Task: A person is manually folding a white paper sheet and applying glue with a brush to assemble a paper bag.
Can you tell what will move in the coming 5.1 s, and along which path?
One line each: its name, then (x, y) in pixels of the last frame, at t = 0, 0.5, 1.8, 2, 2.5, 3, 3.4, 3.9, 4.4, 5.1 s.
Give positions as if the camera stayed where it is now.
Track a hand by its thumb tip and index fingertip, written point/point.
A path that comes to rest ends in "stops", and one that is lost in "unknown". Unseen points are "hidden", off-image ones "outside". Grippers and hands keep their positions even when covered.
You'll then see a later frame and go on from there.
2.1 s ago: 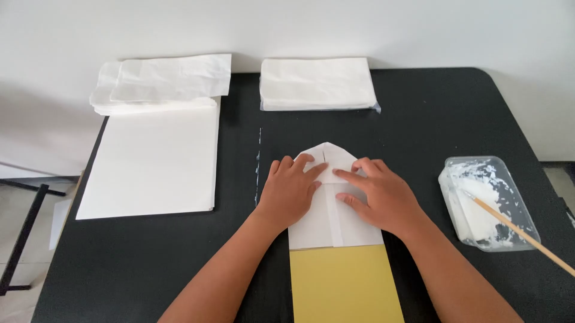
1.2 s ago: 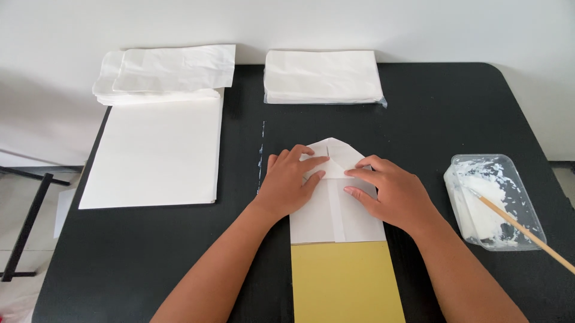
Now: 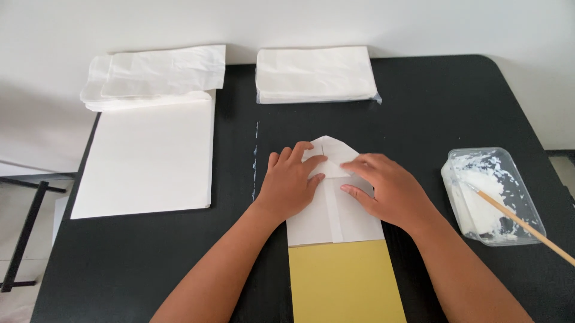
left hand: (320, 174)/(321, 162) (321, 174)/(322, 162) (321, 174)/(321, 161) (321, 173)/(323, 161) (318, 174)/(323, 161) (311, 173)/(321, 153) (312, 174)/(319, 150) (311, 174)/(317, 150) stops
right hand: (348, 187)/(344, 171) (353, 184)/(353, 176) (347, 186)/(346, 177) (348, 182)/(345, 171) (347, 185)/(348, 181) (347, 183)/(347, 180) (336, 184)/(332, 159) (333, 181)/(327, 162) (333, 179)/(328, 157) (336, 177)/(330, 161)

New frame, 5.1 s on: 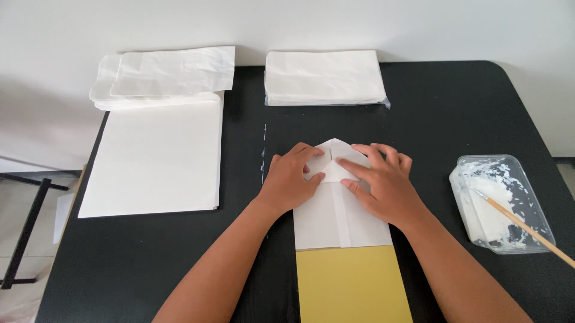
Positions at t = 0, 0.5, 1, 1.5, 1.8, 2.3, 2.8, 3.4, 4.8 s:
left hand: (319, 176)/(322, 154) (320, 177)/(322, 153) (318, 177)/(322, 153) (319, 179)/(322, 154) (320, 178)/(322, 155) (317, 177)/(321, 155) (314, 177)/(322, 154) (319, 178)/(322, 154) (322, 177)/(329, 165)

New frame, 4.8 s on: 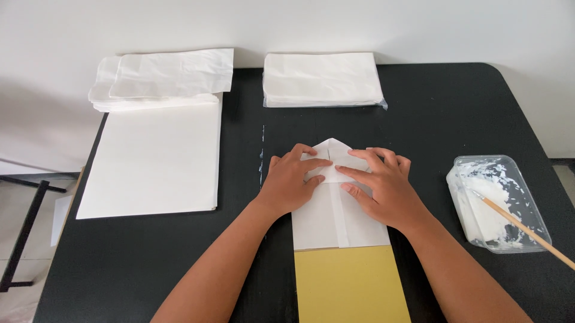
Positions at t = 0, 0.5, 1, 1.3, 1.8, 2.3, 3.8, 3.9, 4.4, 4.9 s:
right hand: (343, 185)/(339, 173) (351, 179)/(351, 184) (351, 179)/(354, 184) (356, 178)/(353, 176) (359, 242)/(356, 233) (369, 302)/(373, 285) (356, 189)/(342, 169) (358, 187)/(345, 168) (356, 186)/(344, 167) (355, 188)/(342, 172)

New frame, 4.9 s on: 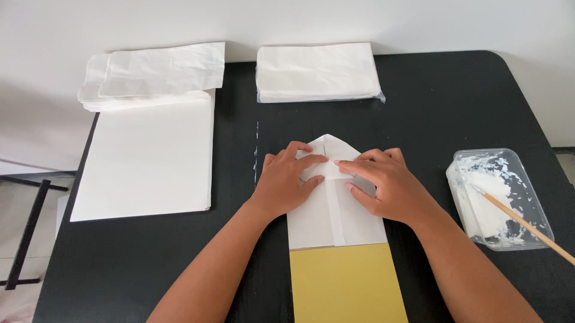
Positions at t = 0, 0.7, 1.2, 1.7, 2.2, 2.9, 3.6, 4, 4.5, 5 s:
left hand: (320, 178)/(324, 162) (321, 179)/(324, 161) (320, 178)/(324, 162) (321, 179)/(325, 162) (319, 178)/(323, 162) (320, 178)/(324, 162) (298, 136)/(321, 167) (267, 129)/(290, 165) (239, 125)/(285, 109) (241, 123)/(280, 104)
right hand: (351, 185)/(338, 169) (352, 182)/(342, 171) (367, 160)/(367, 130) (367, 163)/(370, 128) (362, 172)/(365, 129) (384, 157)/(367, 129) (405, 138)/(355, 132) (401, 138)/(353, 133) stops

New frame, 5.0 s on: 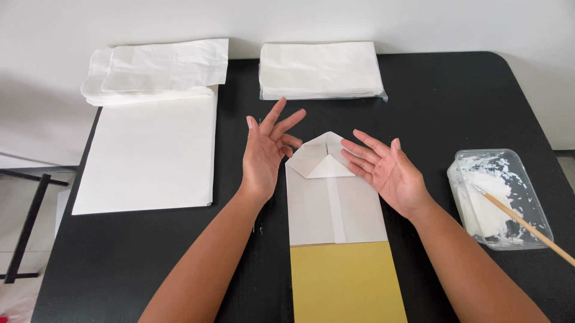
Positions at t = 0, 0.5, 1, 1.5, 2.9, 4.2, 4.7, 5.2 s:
left hand: (245, 119)/(284, 101) (246, 119)/(281, 100) (254, 122)/(285, 100) (323, 168)/(315, 128) (325, 166)/(329, 158) (323, 163)/(320, 136) (319, 163)/(313, 131) (326, 181)/(326, 160)
right hand: (401, 138)/(356, 131) (401, 138)/(355, 133) (400, 138)/(354, 132) (345, 176)/(336, 164) (345, 178)/(340, 165) (339, 185)/(335, 173) (343, 174)/(338, 171) (343, 175)/(339, 170)

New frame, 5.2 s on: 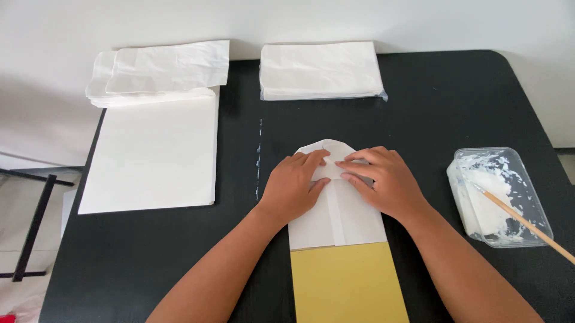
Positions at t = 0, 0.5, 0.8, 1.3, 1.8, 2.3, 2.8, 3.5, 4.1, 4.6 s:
partly folded white paper bag: (333, 195) (333, 194) (334, 194) (333, 194) (334, 196) (331, 195) (332, 194) (333, 195) (334, 195) (345, 202)
left hand: (326, 181)/(326, 160) (324, 180)/(328, 155) (325, 180)/(327, 152) (314, 180)/(322, 163) (335, 221)/(332, 182) (345, 231)/(332, 186) (343, 230)/(331, 186) (342, 216)/(331, 171) (342, 215)/(334, 175) (347, 222)/(350, 178)
right hand: (343, 175)/(338, 169) (343, 184)/(334, 163) (349, 181)/(339, 168) (351, 184)/(339, 168) (353, 177)/(346, 162) (333, 185)/(316, 163) (343, 176)/(331, 149) (360, 190)/(348, 163) (371, 188)/(359, 156) outside

